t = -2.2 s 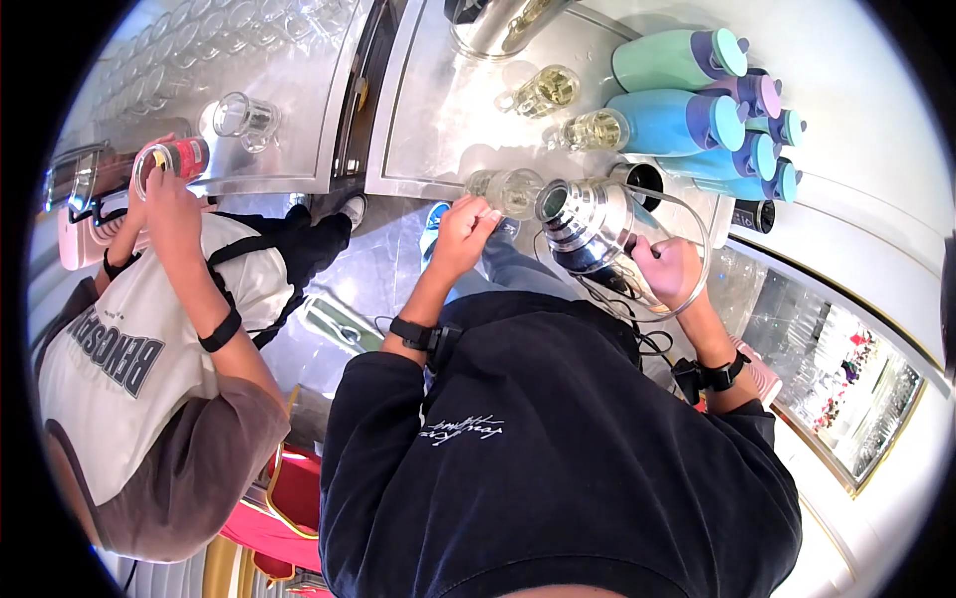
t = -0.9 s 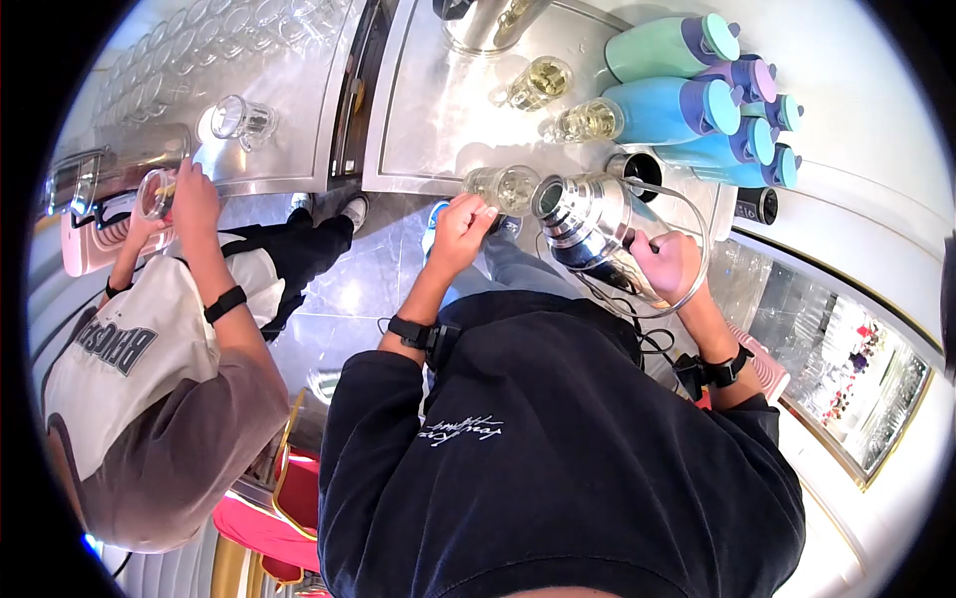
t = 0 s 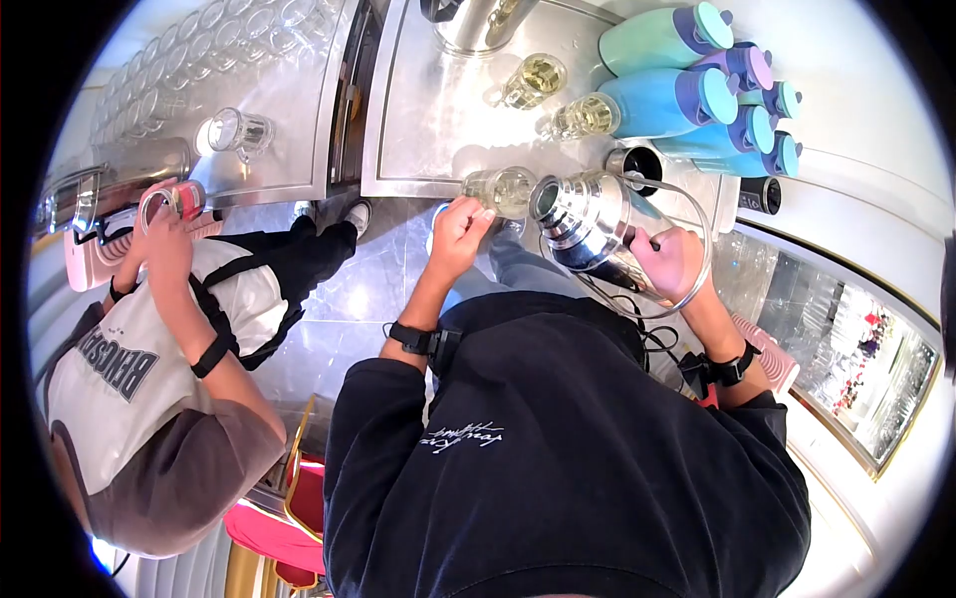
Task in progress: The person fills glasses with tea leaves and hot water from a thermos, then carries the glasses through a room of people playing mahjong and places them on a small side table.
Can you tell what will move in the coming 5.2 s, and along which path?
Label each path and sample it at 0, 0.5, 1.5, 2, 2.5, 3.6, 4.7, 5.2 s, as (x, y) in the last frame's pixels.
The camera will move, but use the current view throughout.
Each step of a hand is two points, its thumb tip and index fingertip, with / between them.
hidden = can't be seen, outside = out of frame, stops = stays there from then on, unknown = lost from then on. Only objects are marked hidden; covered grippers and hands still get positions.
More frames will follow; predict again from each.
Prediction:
steel thermos with wire handle: (597, 233) (597, 234) (624, 238) (627, 247) (616, 259) (591, 238) (591, 200) (593, 203)
glass mug with tea leaves: (502, 191) (503, 192) (475, 151) (445, 90) (465, 73) stops
left hand: (489, 212)/(473, 225) (491, 213)/(473, 226) (455, 174)/(449, 191) (431, 110)/(432, 123) (454, 95)/(454, 104) (385, 194)/(381, 196) (263, 162)/(253, 172) (237, 151)/(253, 155)
right hand: (636, 232)/(661, 258) (636, 233)/(660, 259) (678, 255)/(680, 285) (685, 274)/(688, 307) (674, 284)/(678, 314) (664, 263)/(664, 295) (675, 217)/(669, 245) (663, 228)/(652, 252)

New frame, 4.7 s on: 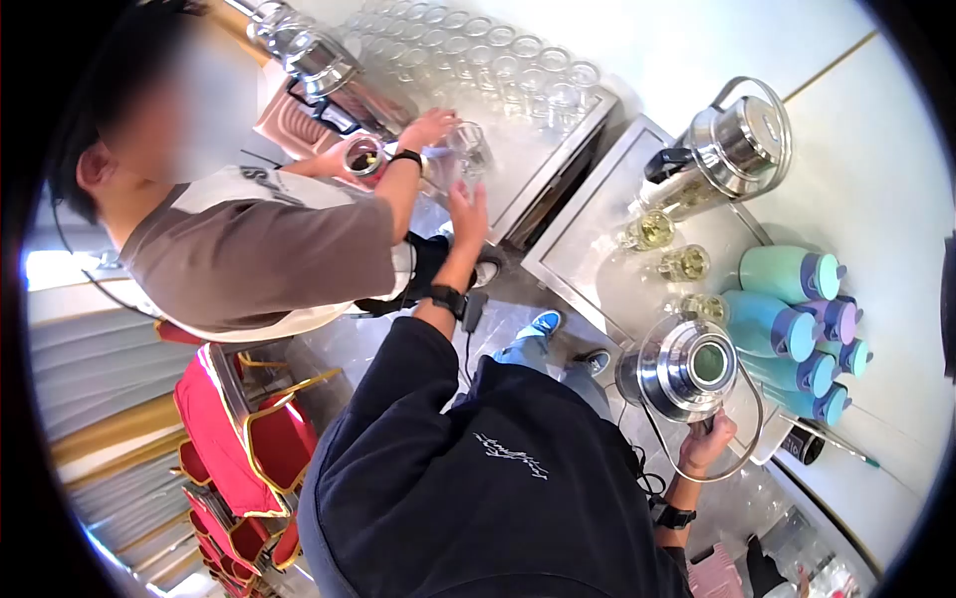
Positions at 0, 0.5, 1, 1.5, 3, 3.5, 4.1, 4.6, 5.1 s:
steel thermos with wire handle: (677, 369) (676, 372) (672, 363) (661, 357) (643, 374) (645, 383) stops
glass mug with tea leaves: (468, 154) (471, 148) (525, 227) (601, 301) (583, 291) (587, 302) (588, 310) stops
left hand: (479, 186)/(463, 185) (464, 160)/(472, 173) (498, 246)/(497, 267) (574, 320)/(554, 328) (560, 309)/(544, 314) (569, 319)/(552, 322) (575, 323)/(558, 326) stops
right hand: (724, 409)/(709, 427) (711, 414)/(695, 427) (710, 402)/(696, 429) (705, 391)/(693, 423) (683, 401)/(682, 427) stops

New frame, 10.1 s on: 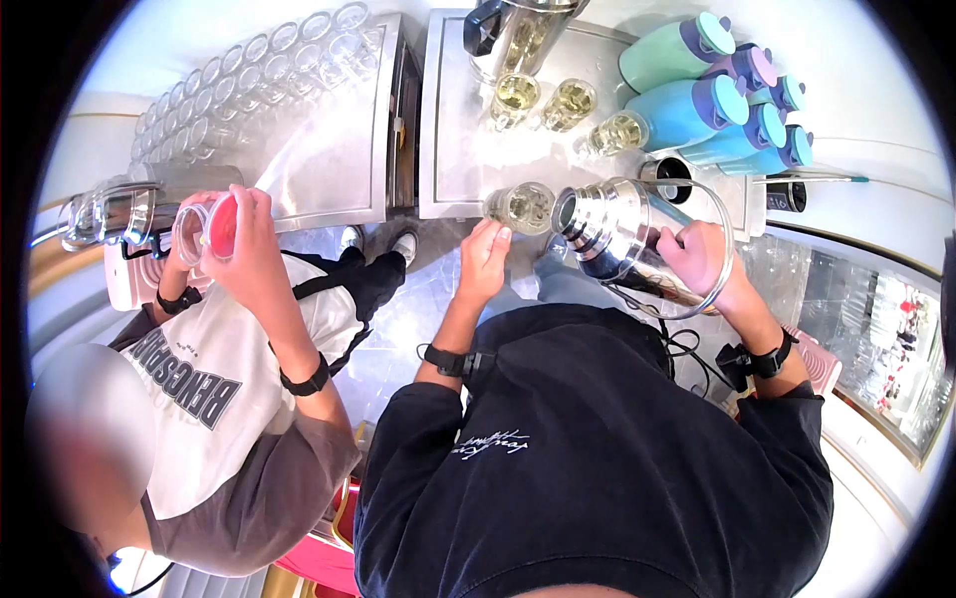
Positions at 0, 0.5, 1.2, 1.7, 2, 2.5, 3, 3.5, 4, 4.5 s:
steel thermos with wire handle: (623, 236) (641, 235) (669, 245) (680, 236) (694, 246) (740, 264) (792, 255) (802, 220) (780, 206) (781, 205)
glass mug with tea leaves: (521, 208) (531, 201) (470, 155) (453, 122) (455, 117) stops
left hand: (506, 229)/(498, 246) (510, 224)/(503, 242) (447, 176)/(450, 200) (434, 141)/(437, 161) (435, 137)/(441, 153) (439, 139)/(448, 153) (421, 170)/(422, 175) (691, 218)/(699, 210) (678, 203)/(691, 195) (694, 197)/(703, 182)
right hand: (664, 231)/(689, 255) (681, 239)/(700, 265) (720, 263)/(716, 295) (731, 270)/(726, 297) (739, 286)/(733, 314) (763, 315)/(752, 330) (800, 306)/(794, 315) (808, 259)/(801, 274) (789, 240)/(782, 252) (794, 233)/(780, 240)

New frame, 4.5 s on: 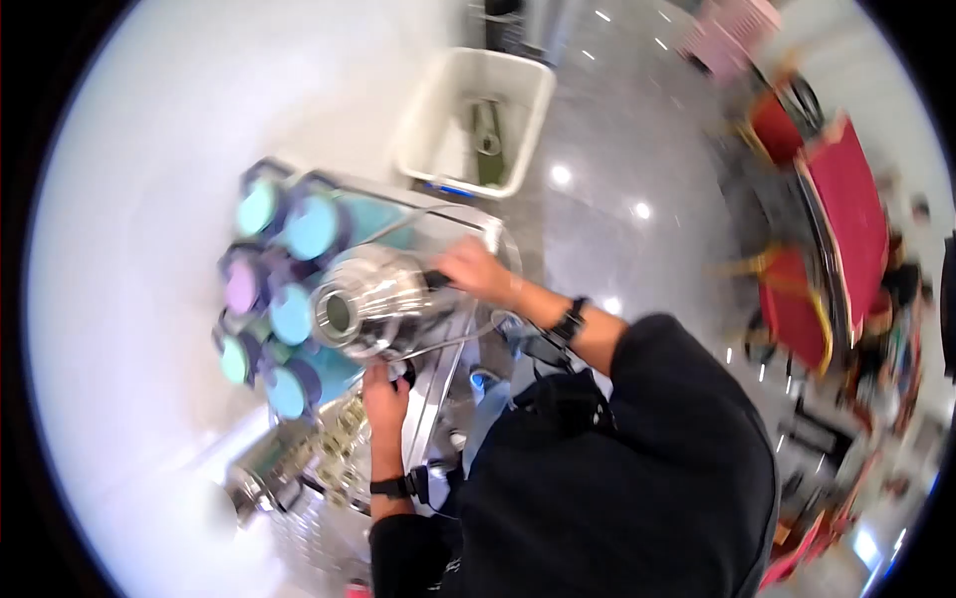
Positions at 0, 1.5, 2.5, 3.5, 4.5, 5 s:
steel thermos with wire handle: (385, 302) (388, 290) (410, 279) (402, 270) stops
steel thermos cap: (400, 372) (400, 372) (400, 372) (400, 370) (431, 461) (515, 478)
white thermos stopper: hidden (331, 380) (344, 312) (331, 318) stops
left hand: (398, 380)/(385, 359) (317, 393)/(287, 359) (341, 333)/(329, 315) outside (533, 594)/(513, 593) (572, 532)/(467, 535)
right hand: (431, 267)/(450, 274) (421, 253)/(421, 255) (445, 240)/(459, 272) (430, 407)/(377, 383) (441, 509)/(427, 491) (553, 531)/(471, 516)

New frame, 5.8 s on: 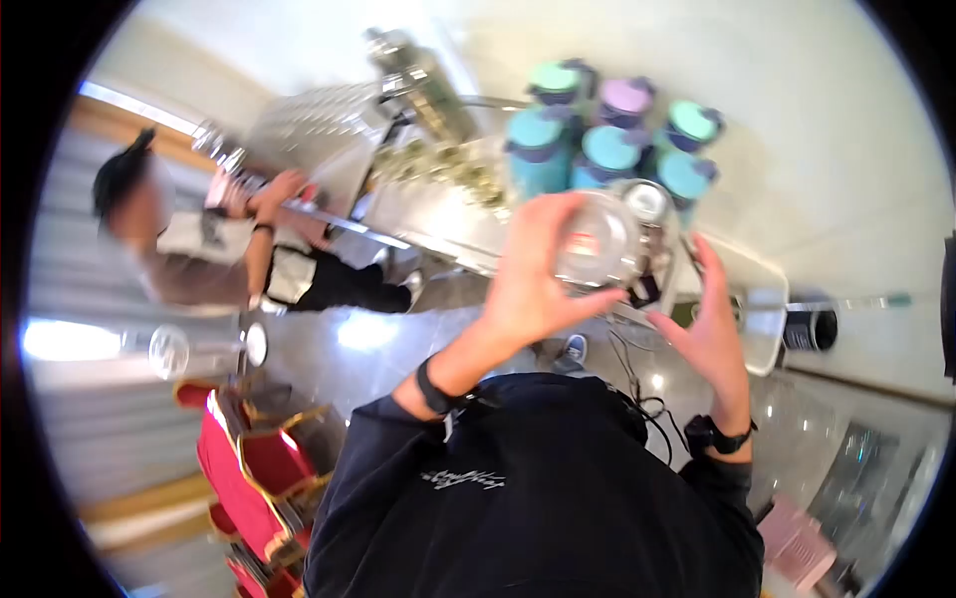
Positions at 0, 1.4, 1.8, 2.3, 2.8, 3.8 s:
steel thermos cap: (595, 242) (619, 194) (613, 194) (604, 193) (600, 193) (615, 205)
left hand: (617, 295)/(585, 200) (644, 264)/(602, 180) (643, 262)/(601, 178) (641, 262)/(600, 179) (643, 255)/(601, 180) (626, 264)/(597, 195)
right hand: (655, 315)/(699, 238) (634, 243)/(665, 161) (657, 244)/(691, 192) (647, 235)/(667, 167) (624, 228)/(636, 155) (678, 267)/(689, 258)

